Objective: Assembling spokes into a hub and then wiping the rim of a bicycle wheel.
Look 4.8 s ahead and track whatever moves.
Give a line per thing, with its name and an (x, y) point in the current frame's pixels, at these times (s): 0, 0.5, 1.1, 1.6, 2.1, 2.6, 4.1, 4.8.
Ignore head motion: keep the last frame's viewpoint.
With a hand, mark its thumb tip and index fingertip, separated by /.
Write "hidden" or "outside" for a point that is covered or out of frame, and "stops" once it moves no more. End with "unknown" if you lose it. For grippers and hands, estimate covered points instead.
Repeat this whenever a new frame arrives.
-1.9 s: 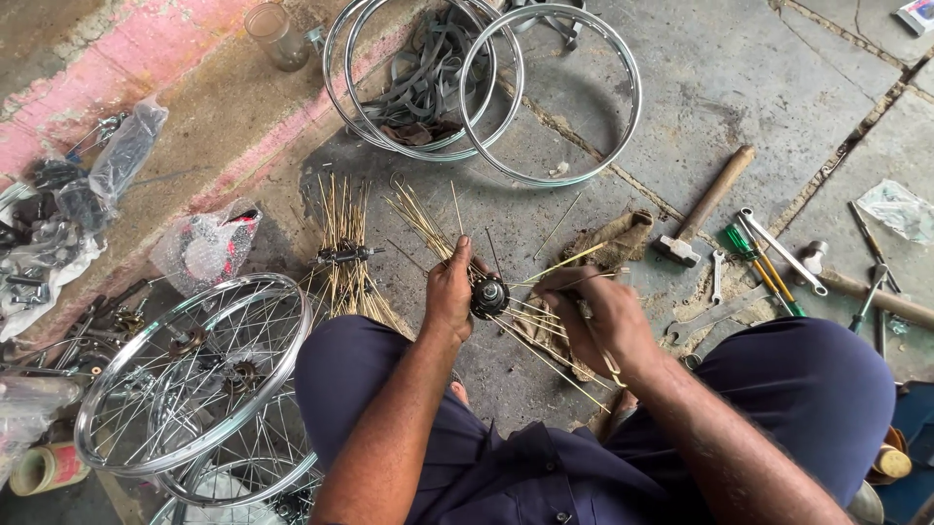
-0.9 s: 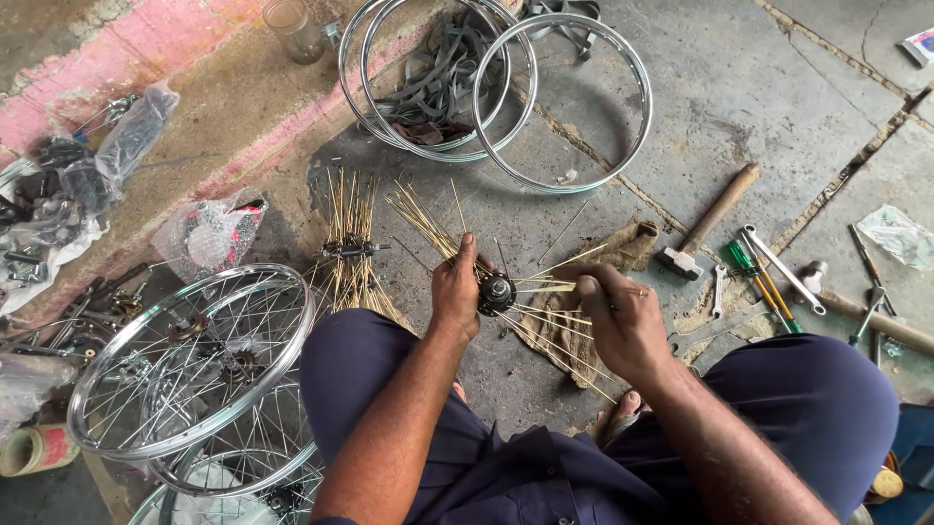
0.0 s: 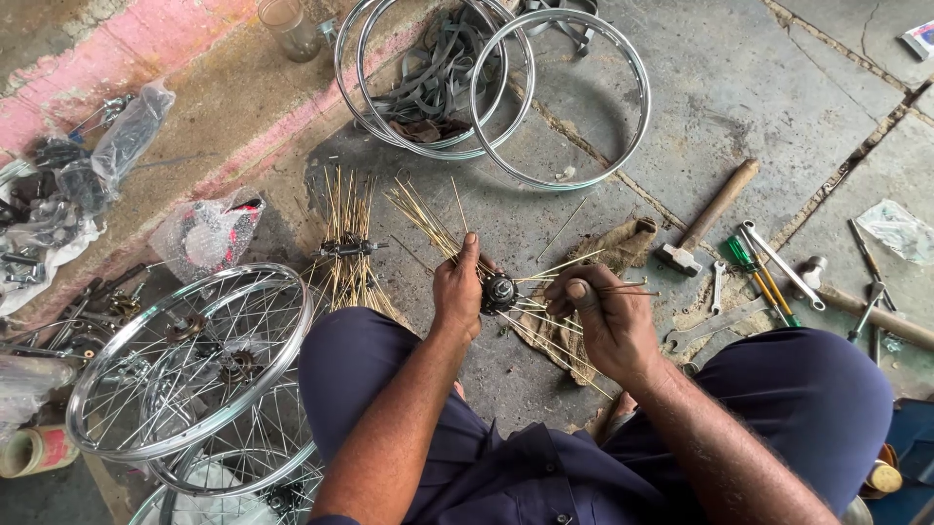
black hub with brass-coloured spokes: (499, 292) (502, 295) (499, 291) (498, 291) (488, 292) (481, 283) (490, 257) (495, 261)
single metal spoke: (560, 227) (560, 227) (560, 227) (560, 227) (560, 227) (560, 227) (539, 274) (523, 299)
few brass-coloured spokes: (610, 290) (563, 280) (587, 274) (582, 283) hidden hidden hidden hidden
left hand: (468, 237)/(490, 266) (475, 238)/(494, 268) (467, 235)/(488, 264) (464, 235)/(487, 263) (461, 239)/(480, 264) (444, 237)/(460, 255) (437, 219)/(472, 245) (444, 225)/(478, 249)
right hand: (572, 284)/(558, 285) (536, 286)/(544, 275) (542, 281)/(536, 275) (538, 296)/(531, 292) (532, 248)/(534, 225) (589, 236)/(584, 229) (542, 279)/(546, 257) (526, 290)/(532, 279)

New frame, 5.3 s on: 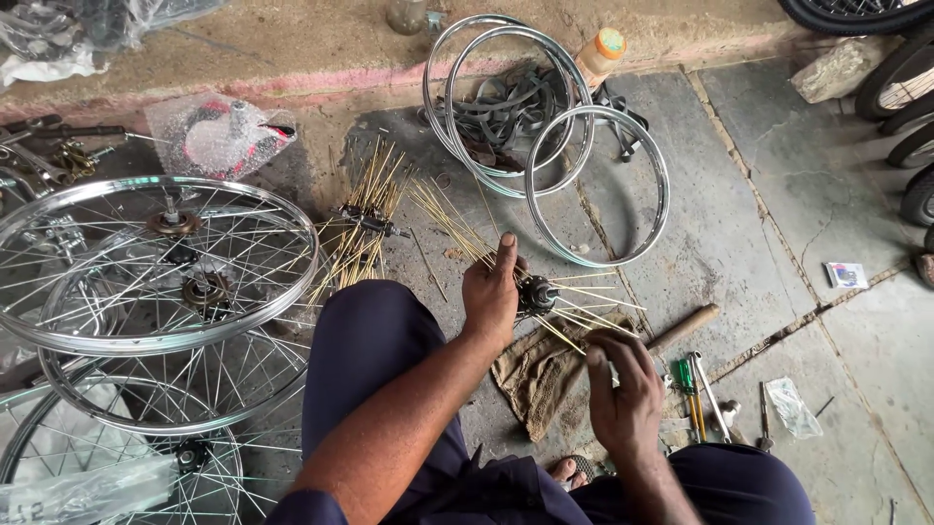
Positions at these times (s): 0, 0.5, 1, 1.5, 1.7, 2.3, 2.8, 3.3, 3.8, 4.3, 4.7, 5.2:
black hub with brass-coloured spokes: (536, 295) (519, 340) (547, 332) (498, 291) (483, 297) (468, 316) stops
chrome wheel rim: (597, 185) (597, 185) (597, 185) (597, 185) (597, 185) (597, 185) (589, 197) (869, 231) (858, 259) outside (916, 299) (914, 349)
brown rag: (546, 372) (546, 372) (546, 372) (546, 372) (546, 372) (546, 372) (535, 370) (688, 307) (685, 353) (682, 362) (725, 388) (718, 380)
left hand: (508, 240)/(519, 278) (555, 286)/(530, 310) (628, 240)/(602, 276) (524, 216)/(503, 226) (500, 237)/(476, 241) (513, 244)/(485, 234) (540, 205)/(527, 213) (720, 206)/(701, 211) (698, 278)/(682, 261) (841, 310)/(789, 294) (729, 289)/(696, 261) (772, 342)/(738, 307)
right hand: (600, 351)/(598, 336) (596, 316)/(582, 295) (576, 308)/(513, 302) (468, 344)/(472, 334) (461, 355)/(471, 343) (477, 353)/(496, 363) (565, 373)/(577, 376) (626, 290)/(651, 255) (610, 340)/(622, 336) (613, 347)/(640, 316) (615, 353)/(630, 348) (616, 354)/(619, 355)

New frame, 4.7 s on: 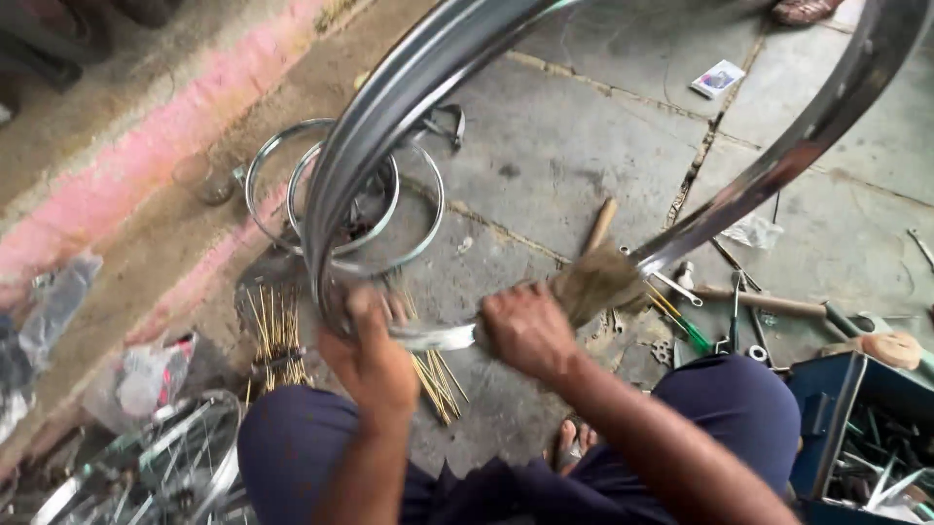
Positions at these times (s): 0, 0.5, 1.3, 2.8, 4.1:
chrome wheel rim: (613, 131) (639, 173) (510, 197) (597, 173) (466, 255)
brown rag: (591, 284) (585, 284) (546, 338) (586, 264) (682, 239)
left hand: (379, 294)/(366, 281) (396, 329)/(378, 311) (294, 298)/(303, 299) (387, 330)/(370, 320) (385, 273)/(364, 269)
right hand: (487, 330)/(499, 315) (495, 327)/(500, 325) (498, 347)/(503, 342) (494, 304)/(499, 303) (592, 283)/(585, 267)

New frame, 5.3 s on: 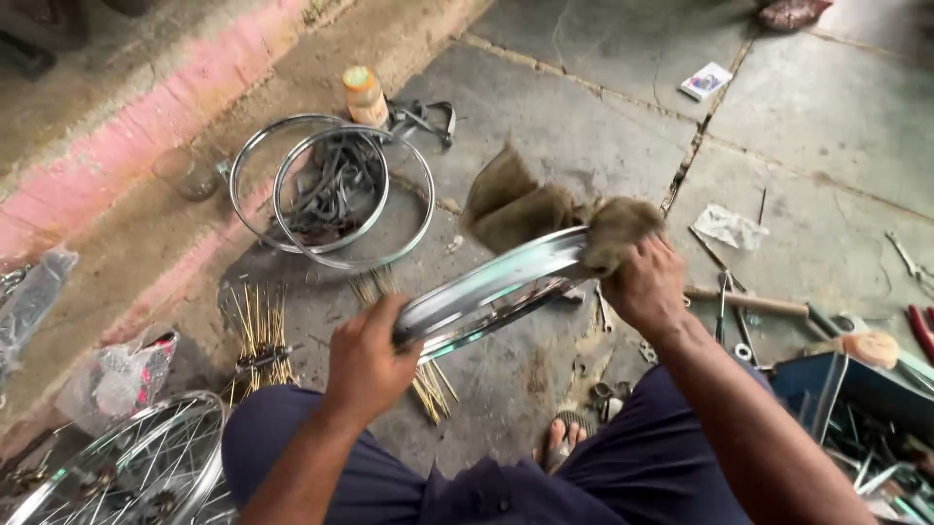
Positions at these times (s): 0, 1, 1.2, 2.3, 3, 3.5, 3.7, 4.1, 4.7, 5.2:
chrome wheel rim: (504, 287) (468, 311) (469, 328) (532, 271) (491, 158) (438, 270) (453, 288) (480, 298) (488, 298) (477, 290)
brown rag: (562, 216) (593, 315) (569, 324) (560, 228) (447, 381) (652, 339) stops
left hand: (427, 324)/(415, 289) (404, 302)/(393, 273) (438, 291)/(447, 264) (473, 311)/(468, 270) (421, 269)/(397, 269) (455, 308)/(423, 305) (478, 315)/(444, 310) (498, 329)/(473, 314) (505, 337)/(480, 316) (500, 334)/(477, 322)
right hand: (601, 253)/(614, 246) (548, 298)/(537, 277) (527, 292)/(521, 275) (561, 214)/(549, 200) (483, 319)/(463, 322) (552, 357)/(568, 325) (485, 437)/(476, 382) (483, 387)/(490, 382) (483, 417)/(492, 398) (482, 420)/(488, 401)

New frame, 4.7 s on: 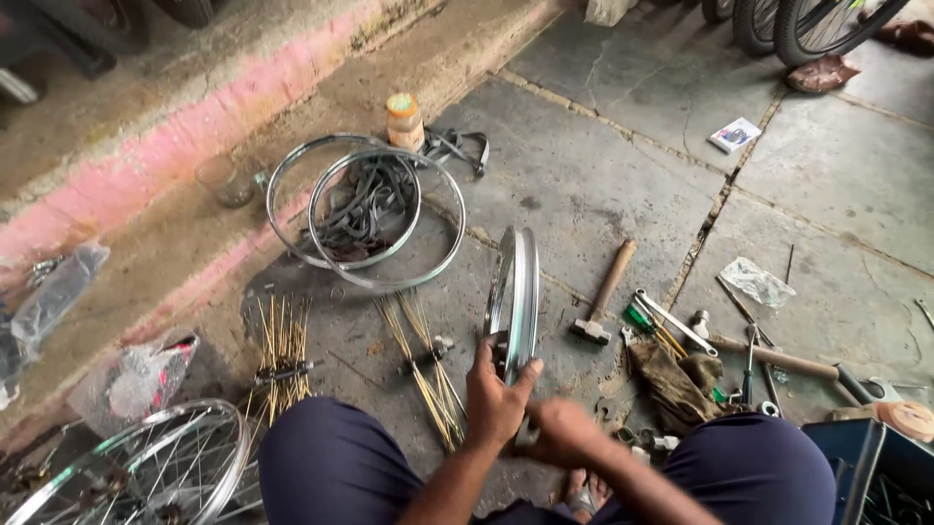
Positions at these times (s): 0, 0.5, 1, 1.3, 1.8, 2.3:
black hub with brass-coloured spokes: (425, 359) (425, 359) (425, 359) (425, 359) (443, 339) (426, 331)
chrome wheel rim: (512, 324) (501, 313) (459, 343) (455, 359) (471, 350) (457, 331)
left hand: (539, 364)/(512, 341) (531, 360)/(507, 347) (389, 359)/(384, 370) (385, 404)/(363, 424) (426, 360)/(411, 355) (460, 334)/(437, 326)
right hand: (507, 444)/(515, 425) (504, 448)/(510, 429) (500, 453)/(497, 416) (490, 449)/(488, 414) (488, 447)/(486, 416) (477, 447)/(476, 420)

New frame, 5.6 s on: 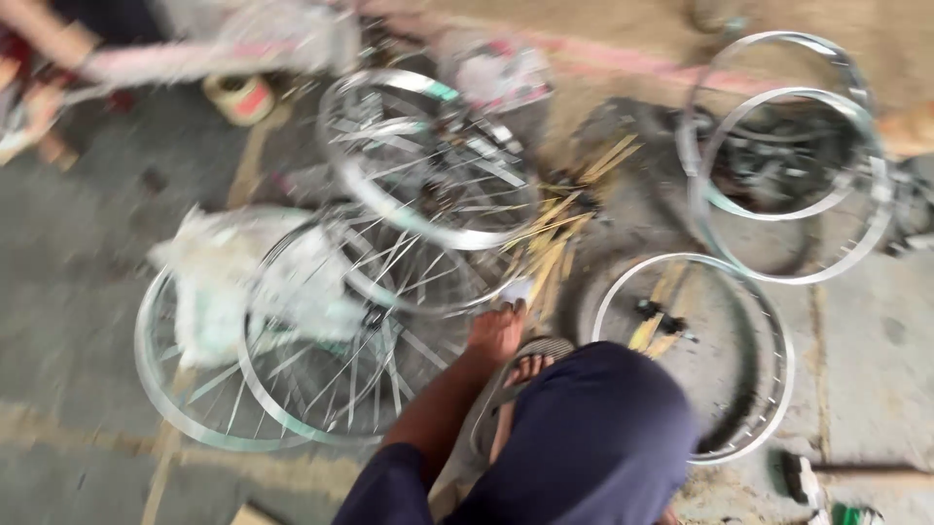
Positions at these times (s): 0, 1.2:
small clear plastic packet: (514, 295) outside
left hand: (516, 324)/(511, 313) outside
right hand: outside/(628, 507) outside

